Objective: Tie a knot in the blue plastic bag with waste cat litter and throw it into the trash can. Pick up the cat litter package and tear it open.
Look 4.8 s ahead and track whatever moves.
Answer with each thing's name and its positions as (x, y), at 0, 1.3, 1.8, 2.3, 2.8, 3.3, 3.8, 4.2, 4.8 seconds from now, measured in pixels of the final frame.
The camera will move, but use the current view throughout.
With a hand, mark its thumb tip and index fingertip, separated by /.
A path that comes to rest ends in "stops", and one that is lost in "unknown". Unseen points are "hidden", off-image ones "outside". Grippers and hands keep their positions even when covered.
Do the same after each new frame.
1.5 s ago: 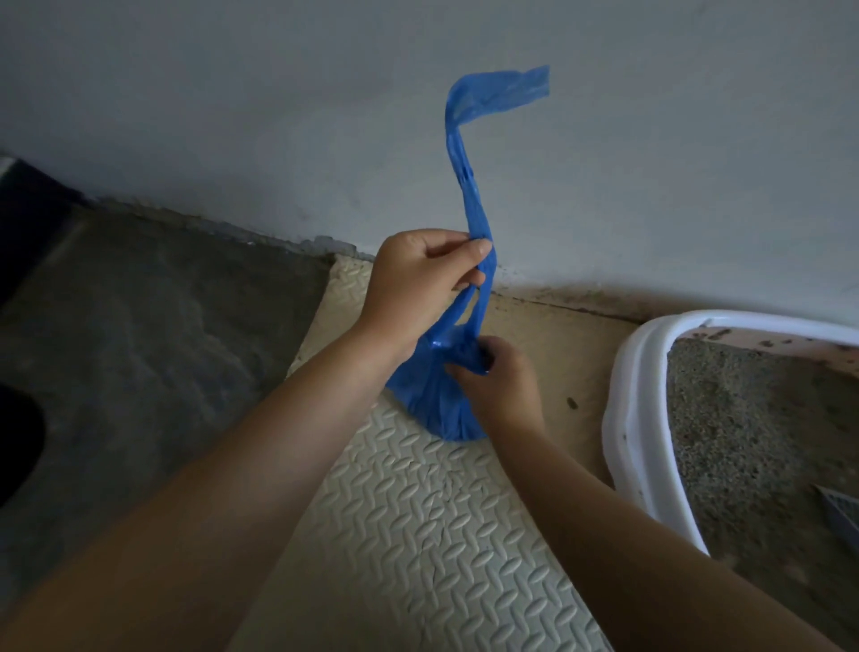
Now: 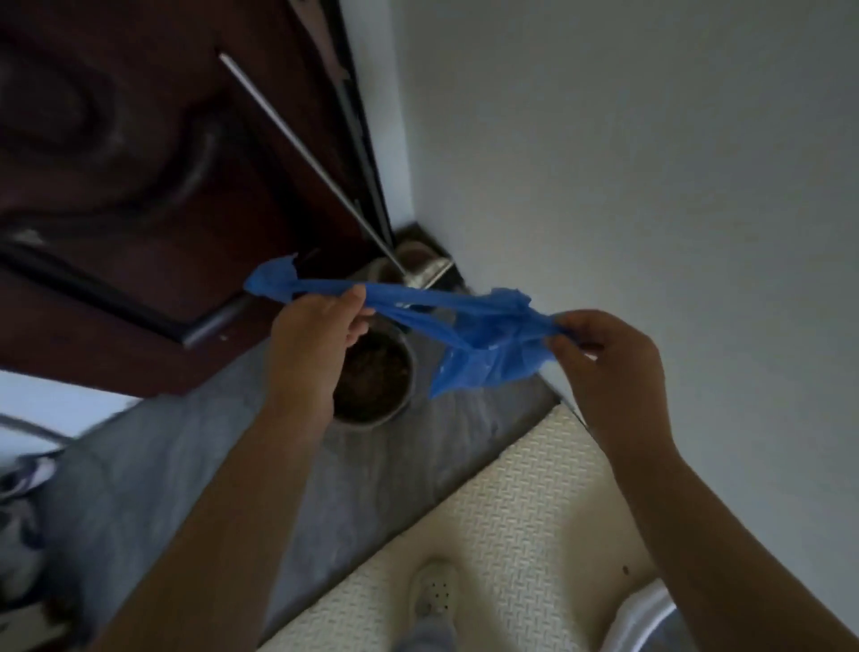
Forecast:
blue plastic bag: (490, 343) (369, 304) (373, 311) (351, 385) (351, 385) (351, 385) hidden hidden hidden
left hand: (353, 282)/(367, 304) outside outside outside outside unknown
right hand: (549, 341)/(545, 326) (131, 210)/(126, 195) (190, 232)/(191, 232) (174, 147)/(188, 151) (229, 237)/(356, 160) unknown

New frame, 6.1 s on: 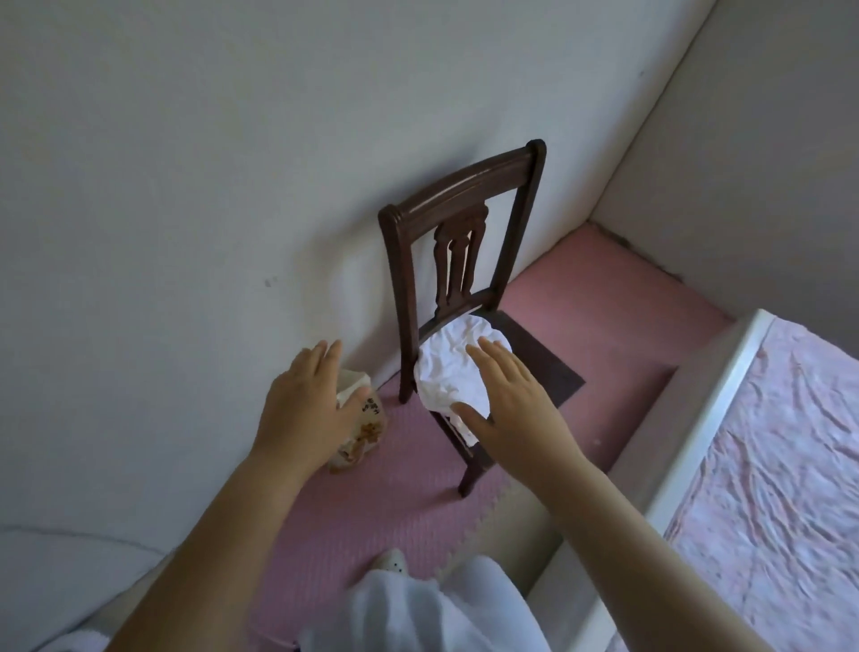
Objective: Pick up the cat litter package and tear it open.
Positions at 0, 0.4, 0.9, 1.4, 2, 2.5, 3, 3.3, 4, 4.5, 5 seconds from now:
cream and yellow cat litter package: (361, 422) (361, 422) (361, 422) (361, 422) (354, 425) (329, 391) (200, 201) (85, 195) outside outside hidden
left hand: (366, 381)/(336, 338) (355, 354)/(316, 328) (337, 400)/(305, 383) (328, 430)/(319, 404) (314, 433)/(312, 440) (246, 384)/(245, 391) outside unknown
right hand: (452, 396)/(468, 335) (413, 345)/(413, 302) (367, 365)/(364, 343) (359, 388)/(358, 366) (375, 388)/(379, 389) (361, 309)/(362, 313) outside outside unknown

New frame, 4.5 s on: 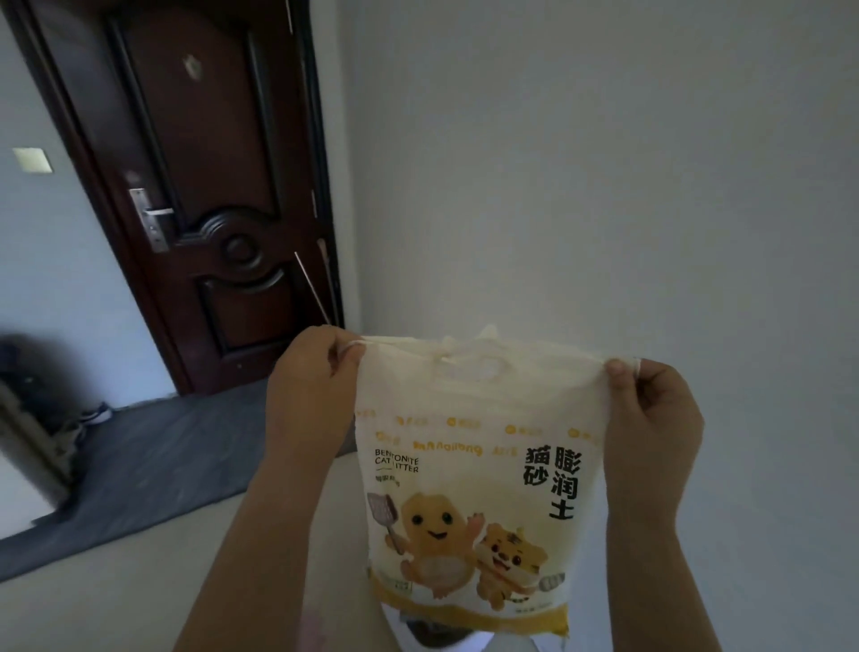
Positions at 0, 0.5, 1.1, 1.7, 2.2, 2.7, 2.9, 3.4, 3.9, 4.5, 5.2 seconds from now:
cream and yellow cat litter package: (478, 487) (371, 377) (354, 298) (358, 294) (319, 305) (347, 413) (358, 457) (357, 524) (367, 636) outside outside
left hand: (356, 345)/(362, 349) (290, 317)/(294, 320) (315, 254)/(315, 257) (361, 253)/(363, 256) (356, 265)/(356, 269) (383, 383)/(379, 383) (387, 433)/(384, 433) (402, 506)/(399, 505) (400, 609)/(405, 608) (427, 647)/(429, 643) (433, 629)/(444, 632)
right hand: (622, 359)/(612, 369) (466, 306)/(461, 311) (446, 276)/(440, 281) (446, 273)/(443, 278) (385, 331)/(375, 330) (397, 469)/(390, 466) (391, 524)/(386, 520) (350, 607)/(346, 598) outside outside outside

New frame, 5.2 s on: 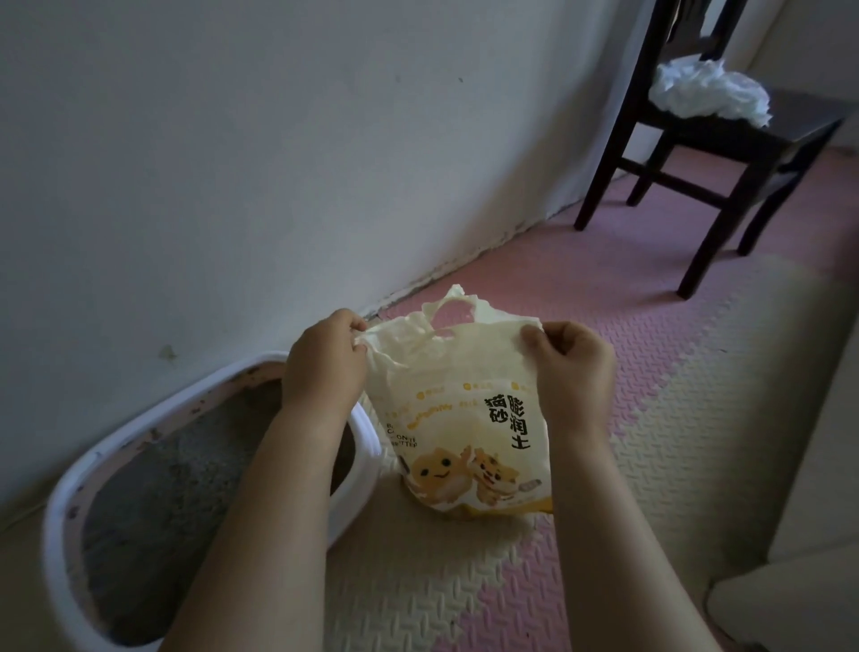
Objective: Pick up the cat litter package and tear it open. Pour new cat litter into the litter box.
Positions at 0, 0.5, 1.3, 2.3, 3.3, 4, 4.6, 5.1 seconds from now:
cream and yellow cat litter package: (460, 410) (450, 412) (398, 406) (367, 418) (371, 428) (371, 438) (376, 443) (366, 428)
left hand: (360, 336)/(362, 317) (469, 338)/(465, 276) (379, 310)/(379, 316) (385, 336)/(403, 310) (362, 371)/(392, 354) (391, 370)/(389, 380) (376, 366)/(380, 370) (352, 350)/(355, 354)
right hand: (529, 325)/(522, 338) (493, 322)/(487, 331) (440, 371)/(443, 360) (400, 364)/(405, 369) (432, 397)/(437, 416) (426, 424)/(436, 410) (523, 493)/(509, 487) (514, 404)/(502, 426)

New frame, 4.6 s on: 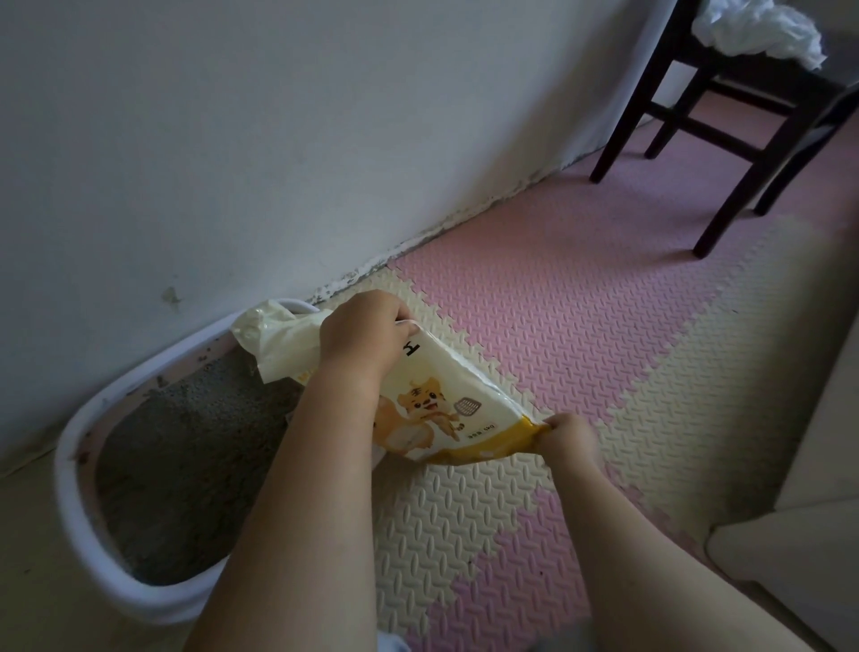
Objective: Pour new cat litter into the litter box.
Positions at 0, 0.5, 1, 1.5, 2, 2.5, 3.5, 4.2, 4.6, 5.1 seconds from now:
cream and yellow cat litter package: (405, 394) (399, 379) (389, 359) (378, 347) (368, 326) (334, 332) (351, 342) (356, 343) (352, 342) (335, 349)
left hand: (413, 313)/(415, 318) (390, 295)/(391, 301) (334, 273)/(343, 275) (314, 264)/(326, 259) (320, 233)/(332, 239) (288, 266)/(293, 266) (302, 277)/(317, 274) (315, 291)/(320, 273) (304, 287)/(315, 268) (287, 295)/(298, 278)
right hand: (549, 445)/(534, 440) (550, 357)/(537, 379) (536, 289)/(530, 303) (513, 275)/(504, 289) (494, 276)/(487, 289) (466, 243)/(458, 250) (438, 223)/(440, 235) (414, 212)/(424, 225) (407, 203)/(417, 218) (378, 210)/(390, 228)

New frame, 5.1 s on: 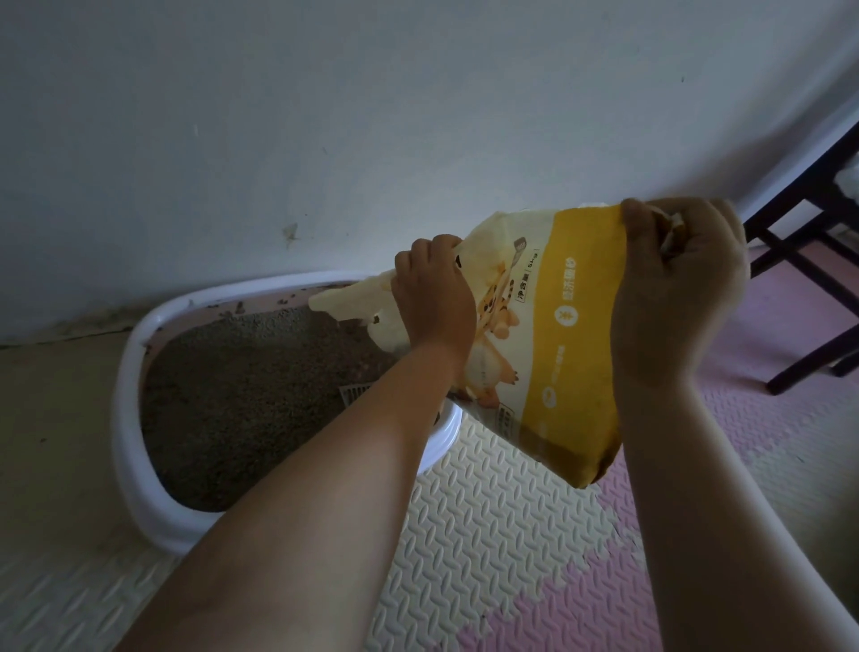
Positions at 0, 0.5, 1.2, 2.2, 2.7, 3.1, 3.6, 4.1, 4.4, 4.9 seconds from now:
cream and yellow cat litter package: (483, 329) (483, 330) (482, 333) (499, 330) (495, 354) (492, 365) (486, 369) (482, 357) (487, 353) (502, 361)
left hand: (438, 263)/(452, 252) (427, 260)/(440, 244) (423, 262)/(435, 249) (454, 253)/(478, 234) (483, 271)/(501, 263) (513, 288)/(523, 290) (515, 295)/(533, 283) (447, 273)/(413, 237) (463, 256)/(445, 259) (532, 276)/(500, 279)
right hand: (636, 202)/(634, 224) (641, 193)/(636, 218) (633, 182)/(634, 209) (685, 215)/(679, 246) (673, 365)/(679, 371) (582, 354)/(590, 344) (564, 317)/(561, 325) (573, 318)/(569, 323) (554, 299)/(562, 282) (540, 253)/(537, 252)

